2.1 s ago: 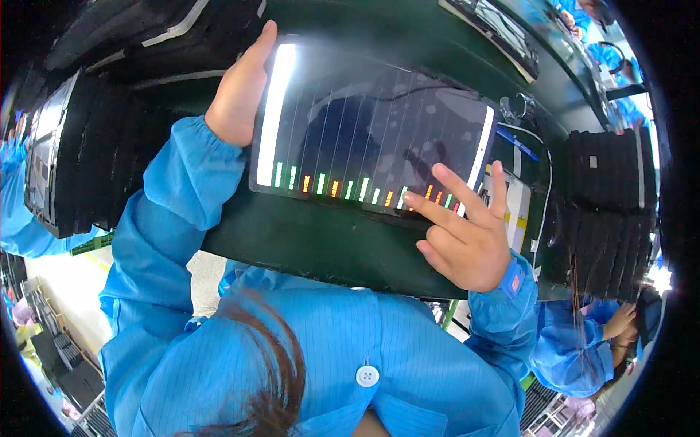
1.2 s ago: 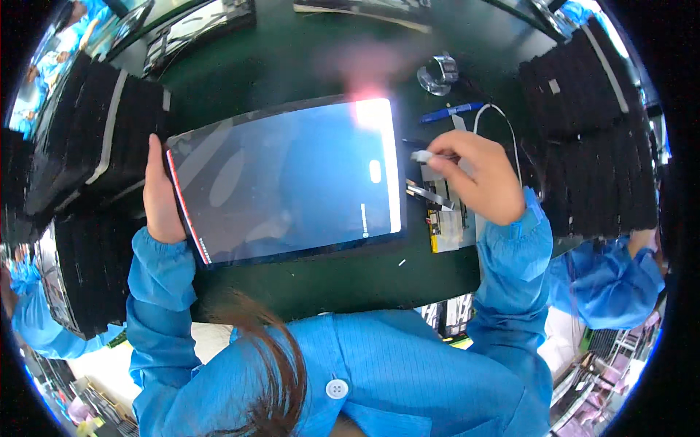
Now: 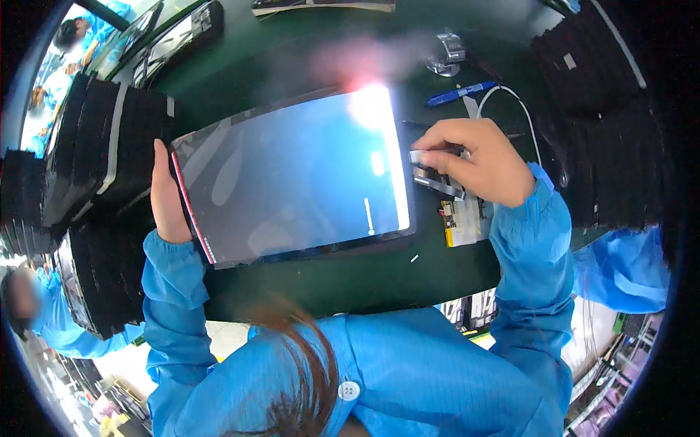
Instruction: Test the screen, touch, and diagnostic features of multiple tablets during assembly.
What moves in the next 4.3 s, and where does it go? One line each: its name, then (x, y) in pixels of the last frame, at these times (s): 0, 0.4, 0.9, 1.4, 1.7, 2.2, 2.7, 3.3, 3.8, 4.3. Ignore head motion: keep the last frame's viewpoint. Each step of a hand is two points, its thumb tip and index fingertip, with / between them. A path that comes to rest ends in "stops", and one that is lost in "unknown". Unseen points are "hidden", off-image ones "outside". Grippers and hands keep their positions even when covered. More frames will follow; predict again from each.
white USB cable: (516, 98) (507, 93) (500, 92) (508, 89) stops
right hand: (425, 164)/(423, 158) (420, 167)/(417, 145) (419, 154)/(421, 137) (419, 190)/(433, 70) (434, 182)/(448, 68) (484, 136)/(480, 123) (479, 133)/(478, 125) (448, 191)/(448, 128) (443, 175)/(444, 121) (470, 164)/(459, 101)

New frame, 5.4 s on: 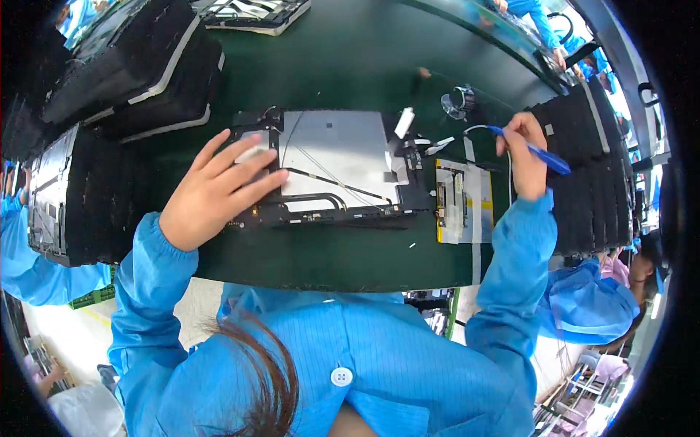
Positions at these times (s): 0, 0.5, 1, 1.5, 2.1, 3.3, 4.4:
tablet screen assembly: (330, 166) (328, 166) (330, 165) (341, 65) (356, 10) (244, 22) (244, 22)
tablet screen assembly: (51, 194) (51, 194) (51, 194) (51, 194) (51, 194) (71, 183) (270, 230)
blue pen: (534, 151) (468, 192) (466, 195) (490, 147) hidden (488, 157) (488, 157)
black foam pad: (366, 224) (366, 224) (366, 224) (372, 103) (377, 40) hidden hidden
left hand: (245, 190)/(274, 173) (301, 232)/(316, 206) (298, 227)/(311, 205) (335, 101)/(340, 87) (365, 60)/(354, 39) (22, 218)/(34, 216) (183, 243)/(202, 214)
right hand: (507, 130)/(505, 132) (410, 185)/(423, 190) (407, 189)/(427, 192) (501, 137)/(501, 121) (478, 116)/(465, 87) (75, 208)/(109, 201) (421, 249)/(397, 219)

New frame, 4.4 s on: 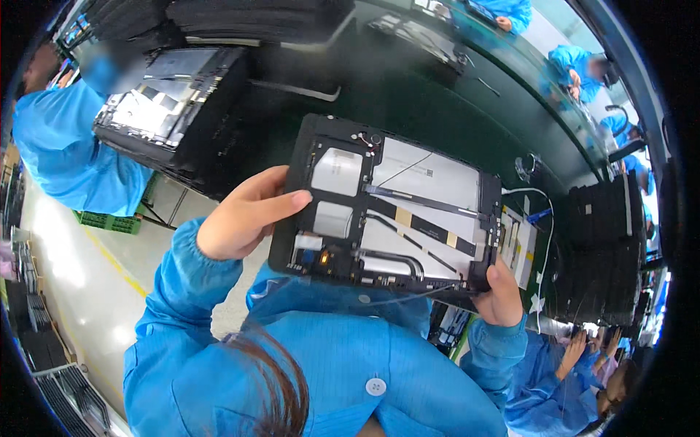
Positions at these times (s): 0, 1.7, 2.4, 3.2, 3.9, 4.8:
tablet screen assembly: (394, 210) (442, 253) (445, 248) (491, 263) (396, 210) (418, 204)
black foam pad: (290, 197) hidden hidden (460, 149) stops
left hand: (307, 191)/(316, 177) (367, 316)/(374, 316) (357, 298)/(373, 302) (353, 258)/(363, 238) (345, 153)/(350, 149) (403, 265)/(425, 233)
right hand: (491, 266)/(470, 242) (484, 297)/(499, 276) (498, 303)/(501, 247) (584, 277)/(576, 283) (512, 211)/(509, 208) (524, 230)/(523, 222)

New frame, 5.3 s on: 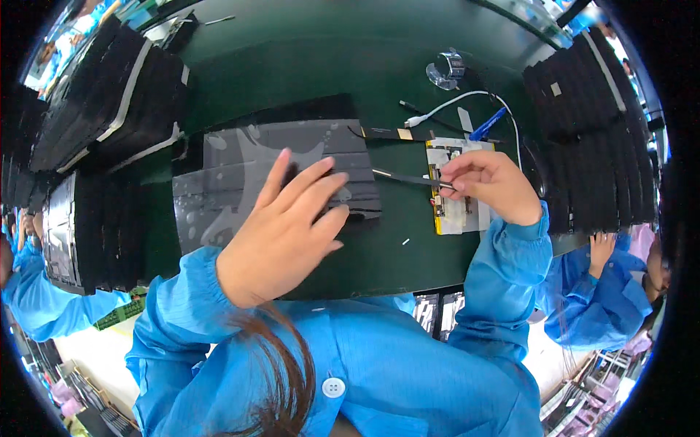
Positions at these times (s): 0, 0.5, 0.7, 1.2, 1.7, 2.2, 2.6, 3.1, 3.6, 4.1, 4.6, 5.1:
tablet screen assembly: (273, 184) (278, 175) (278, 175) (278, 175) (278, 175) (278, 175) (278, 175) (290, 188) (296, 194) (281, 170) stops
left hand: (325, 242)/(349, 206) (426, 194)/(420, 187) (419, 191)/(415, 184) (407, 195)/(414, 185) (405, 198)/(411, 187) (405, 196)/(409, 186) (405, 196)/(409, 188) (306, 137)/(304, 82) (301, 161)/(292, 109) (440, 184)/(442, 151) (422, 168)/(414, 159) (412, 174)/(410, 160)
right hand: (459, 184)/(446, 170) (454, 187)/(445, 175) (448, 190)/(442, 177) (448, 167)/(447, 159) (442, 180)/(442, 167) (438, 182)/(442, 172) (434, 187)/(440, 176) (432, 182)/(443, 169) (409, 147)/(405, 125) (444, 161)/(431, 143) (446, 155)/(454, 140) (430, 175)/(452, 161)

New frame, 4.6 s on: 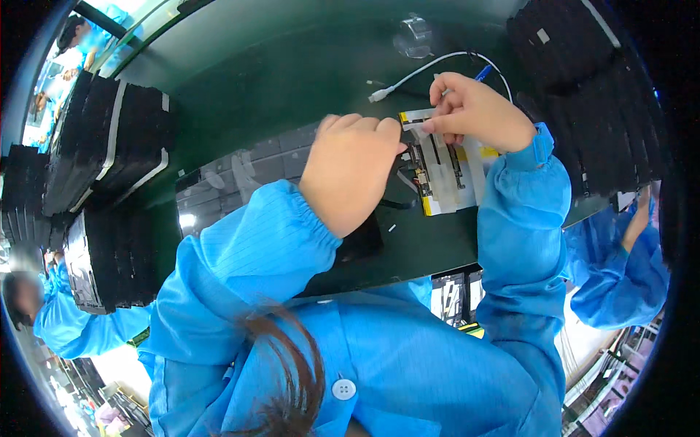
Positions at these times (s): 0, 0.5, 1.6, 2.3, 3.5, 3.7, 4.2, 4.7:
tablet screen assembly: (262, 175) (262, 175) (262, 175) (262, 175) (291, 198) (289, 200) (288, 194) (279, 170)
left hand: (398, 147)/(387, 140) (389, 155)/(385, 141) (388, 161)/(387, 152) (394, 160)/(394, 152) (192, 251)/(188, 224) (187, 247)/(186, 220) (133, 210)/(163, 178) (175, 132)/(224, 130)
right hand: (425, 128)/(434, 110) (413, 153)/(436, 134) (415, 134)/(432, 132) (422, 153)/(434, 136) (453, 109)/(455, 109) (452, 108)/(455, 108) (453, 108)/(455, 105) (329, 248)/(356, 226)

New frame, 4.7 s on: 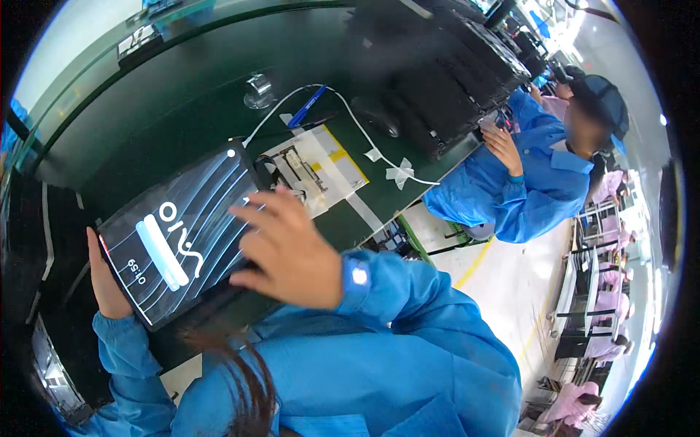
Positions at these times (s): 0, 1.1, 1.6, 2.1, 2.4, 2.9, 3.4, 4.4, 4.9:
tablet screen assembly: (184, 235) (184, 244) (187, 239) (184, 233) (177, 260) (179, 251) (188, 247) (187, 244) (187, 238)
left hand: (96, 226)/(133, 215) (91, 235)/(123, 219) (102, 226)/(122, 217) (102, 228)/(126, 213) (94, 229)/(119, 219) (96, 243)/(118, 231) (121, 259)/(127, 234) (84, 240)/(126, 225) (115, 255)/(128, 231)
right hand: (242, 278)/(251, 251) (228, 322)/(235, 306) (229, 344)/(239, 320) (199, 341)/(202, 313) (103, 226)/(95, 213) (119, 280)/(105, 283) (193, 293)/(135, 265) (173, 176)/(187, 192) (239, 246)/(230, 217)

